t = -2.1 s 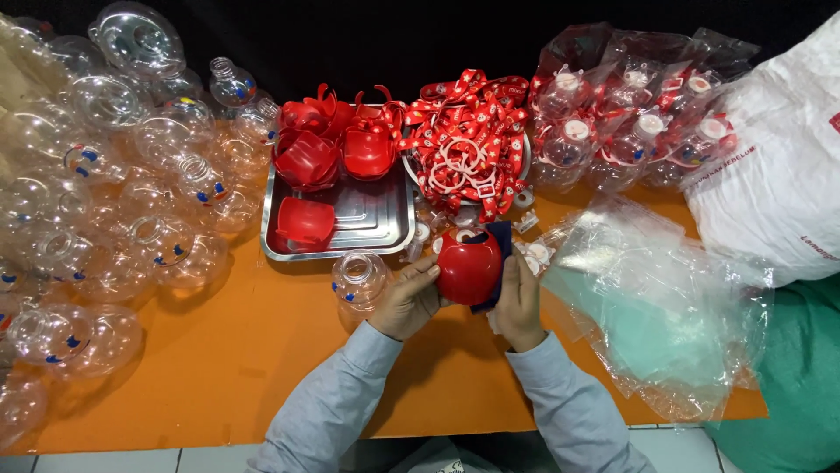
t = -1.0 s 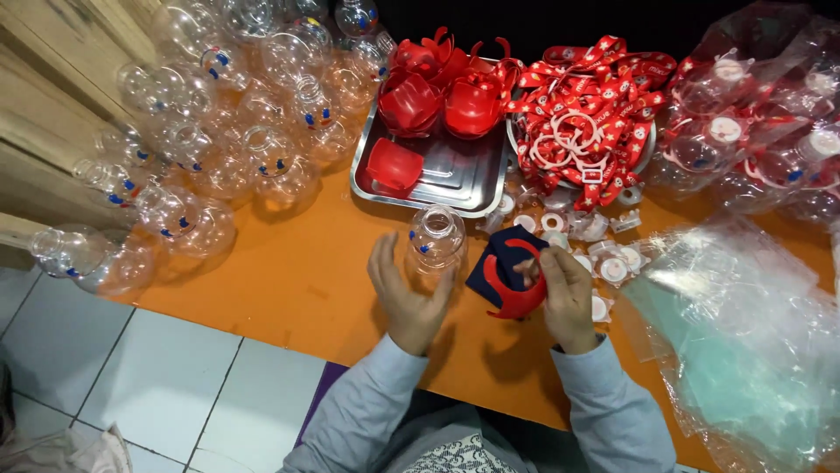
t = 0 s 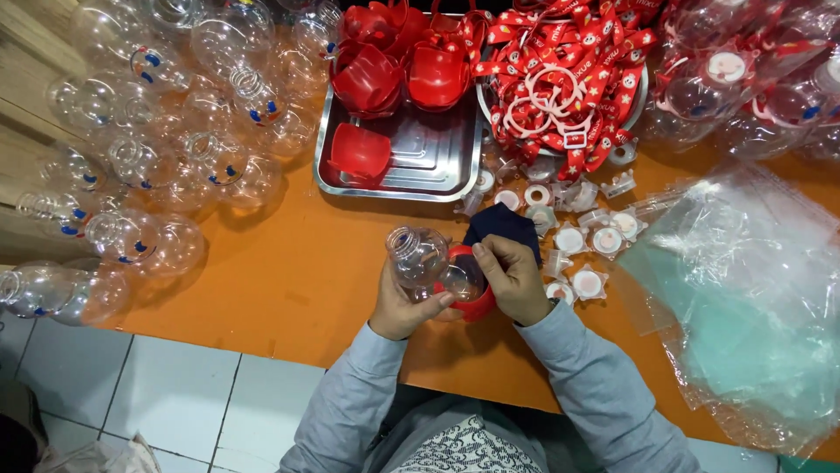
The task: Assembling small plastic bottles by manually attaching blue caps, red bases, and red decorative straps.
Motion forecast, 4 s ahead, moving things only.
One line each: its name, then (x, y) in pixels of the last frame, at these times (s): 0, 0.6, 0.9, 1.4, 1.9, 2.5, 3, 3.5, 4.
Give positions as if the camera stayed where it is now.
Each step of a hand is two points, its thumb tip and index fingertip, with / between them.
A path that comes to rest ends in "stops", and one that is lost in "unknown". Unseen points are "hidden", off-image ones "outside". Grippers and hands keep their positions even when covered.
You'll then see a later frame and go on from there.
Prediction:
red plastic bottle base: (469, 285) (466, 293) (463, 293) (450, 296) (447, 273) (436, 258) (435, 259) (430, 263) (428, 273)
clear bottle with blue eyes: (424, 264) (428, 274) (426, 271) (436, 279) (438, 254) (439, 247) (440, 251) (434, 256) (432, 264)
left hand: (459, 301)/(432, 242) (445, 309)/(433, 241) (441, 307)/(431, 238) (456, 311)/(439, 238) (429, 310)/(410, 213) (451, 295)/(406, 228) (454, 299)/(409, 230) (457, 304)/(394, 227) (450, 308)/(386, 235)
right hand: (477, 243)/(479, 276) (470, 245)/(475, 282) (469, 245)/(472, 282) (474, 237)/(462, 260) (440, 310)/(456, 222) (431, 287)/(444, 224) (435, 283)/(438, 233) (433, 287)/(439, 235) (422, 306)/(431, 252)

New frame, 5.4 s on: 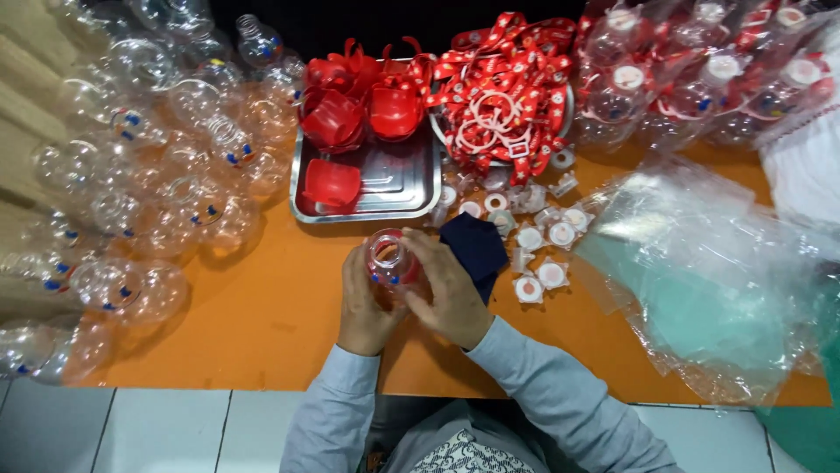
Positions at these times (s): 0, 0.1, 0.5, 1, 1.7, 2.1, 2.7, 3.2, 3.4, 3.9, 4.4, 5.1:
clear bottle with blue eyes: (390, 268) (395, 265) (403, 279) stops
red strap with pink ring: (492, 110) (492, 110) (492, 110) (488, 112) (530, 16) (501, 113) (496, 186) (433, 283) (394, 289) (401, 273) (408, 262) (412, 270)
left hand: (415, 292)/(369, 241) (421, 295)/(374, 240) (428, 307)/(359, 243) (349, 259)/(349, 228) (368, 189)/(366, 153) (486, 139)/(488, 134) (452, 188)/(467, 190) (410, 265)/(418, 276) (383, 267)/(377, 282) (384, 257)/(395, 250) (388, 243)/(389, 259) (384, 249)/(384, 268)
right hand: (399, 288)/(399, 239) (406, 285)/(404, 236) (497, 221)/(509, 197) (482, 133)/(490, 113) outside (531, 91)/(516, 94) (536, 209)/(500, 172) (451, 282)/(454, 292) (407, 281)/(417, 303) (425, 255)/(429, 273) (431, 239)/(432, 255) (437, 251)/(439, 280)

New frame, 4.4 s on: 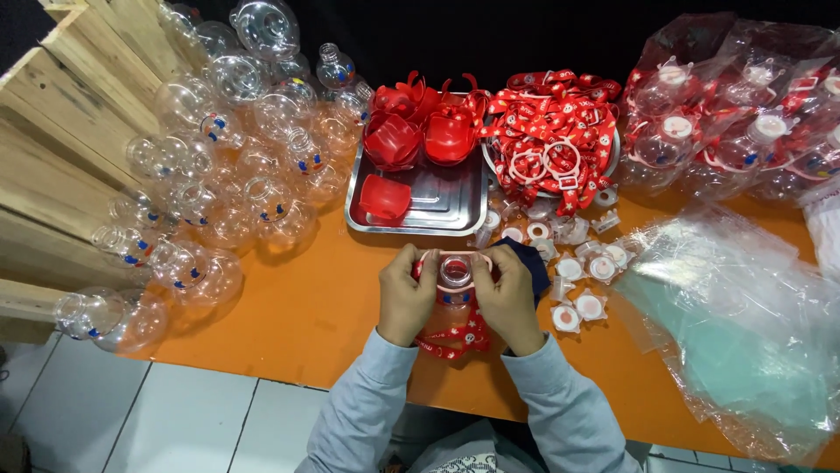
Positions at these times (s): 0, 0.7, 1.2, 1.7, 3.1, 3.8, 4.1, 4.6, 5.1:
red plastic bottle base: (454, 279) (454, 279) (454, 279) (454, 279) (443, 290) (448, 288) (451, 287) (460, 289) (472, 277)
clear bottle with blue eyes: (454, 285) (454, 285) (454, 285) (454, 285) (450, 284) (453, 284) (455, 285) (461, 287) (477, 275)
red strap with pink ring: (454, 272) (454, 281) (454, 285) (458, 286) (454, 289) (457, 292) (457, 292) (461, 295) (473, 285)
left hand: (435, 253)/(433, 268) (427, 260)/(424, 278) (427, 271)/(424, 288) (426, 273)/(432, 282) (460, 311)/(433, 262) (463, 315)/(439, 257) (468, 319)/(437, 276) (438, 295)/(427, 297) (448, 305)/(431, 269)
right hand: (475, 253)/(474, 269) (478, 266)/(477, 294) (487, 276)/(487, 292) (482, 268)/(480, 287) (495, 284)/(488, 287) (486, 272)/(483, 287) (490, 271)/(486, 288) (486, 279)/(488, 293) (511, 272)/(504, 269)

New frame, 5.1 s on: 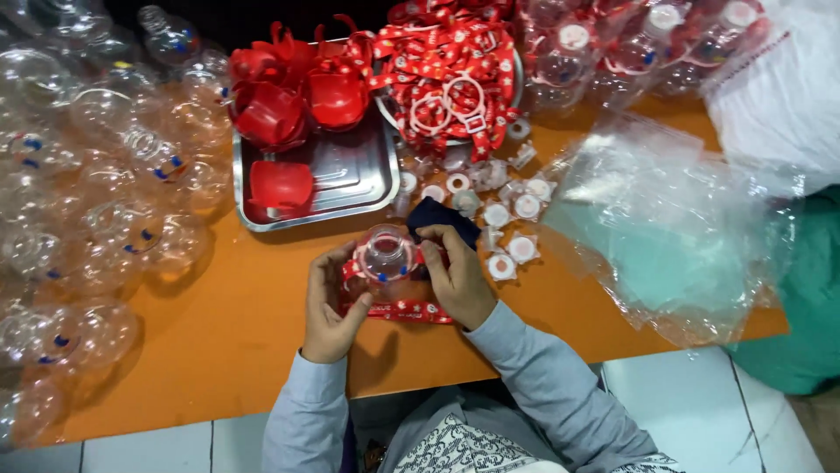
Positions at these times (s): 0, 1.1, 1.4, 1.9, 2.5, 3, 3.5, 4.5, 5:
red plastic bottle base: (386, 260) (367, 272) (380, 276) (381, 282) (379, 281) (372, 287) (376, 279) stops
clear bottle with blue eyes: (386, 260) (361, 263) (375, 272) (378, 279) stops
red strap with pink ring: (387, 269) (372, 275) (383, 283) (383, 288) stops
white flip-top cap: (512, 192) (518, 205) (515, 205) (512, 204) (517, 203) (390, 257) (385, 259) (477, 228) (511, 216)
left hand: (371, 294)/(344, 259) (393, 288)/(350, 247) (403, 293)/(361, 247) (407, 298)/(364, 249) (408, 300)/(363, 250) stops
right hand: (429, 241)/(422, 237) (507, 222)/(516, 185) (501, 217)/(508, 182) (500, 209)/(498, 190) (498, 205)/(507, 172) (381, 276)/(367, 242) (368, 277)/(380, 260) (486, 252)/(489, 220) (474, 262)/(474, 226)

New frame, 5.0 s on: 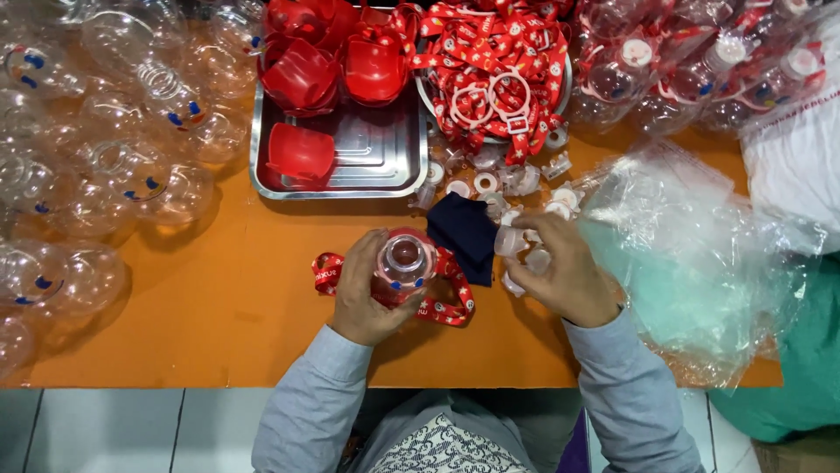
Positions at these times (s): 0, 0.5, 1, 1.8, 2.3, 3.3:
white flip-top cap: (512, 242) (413, 248) (410, 248) (405, 253) (409, 251) (419, 251)
right hand: (503, 264)/(510, 226) (421, 266)/(393, 220) (397, 267)/(416, 229) (395, 298)/(378, 205) (405, 271)/(379, 198) (417, 272)/(408, 185)

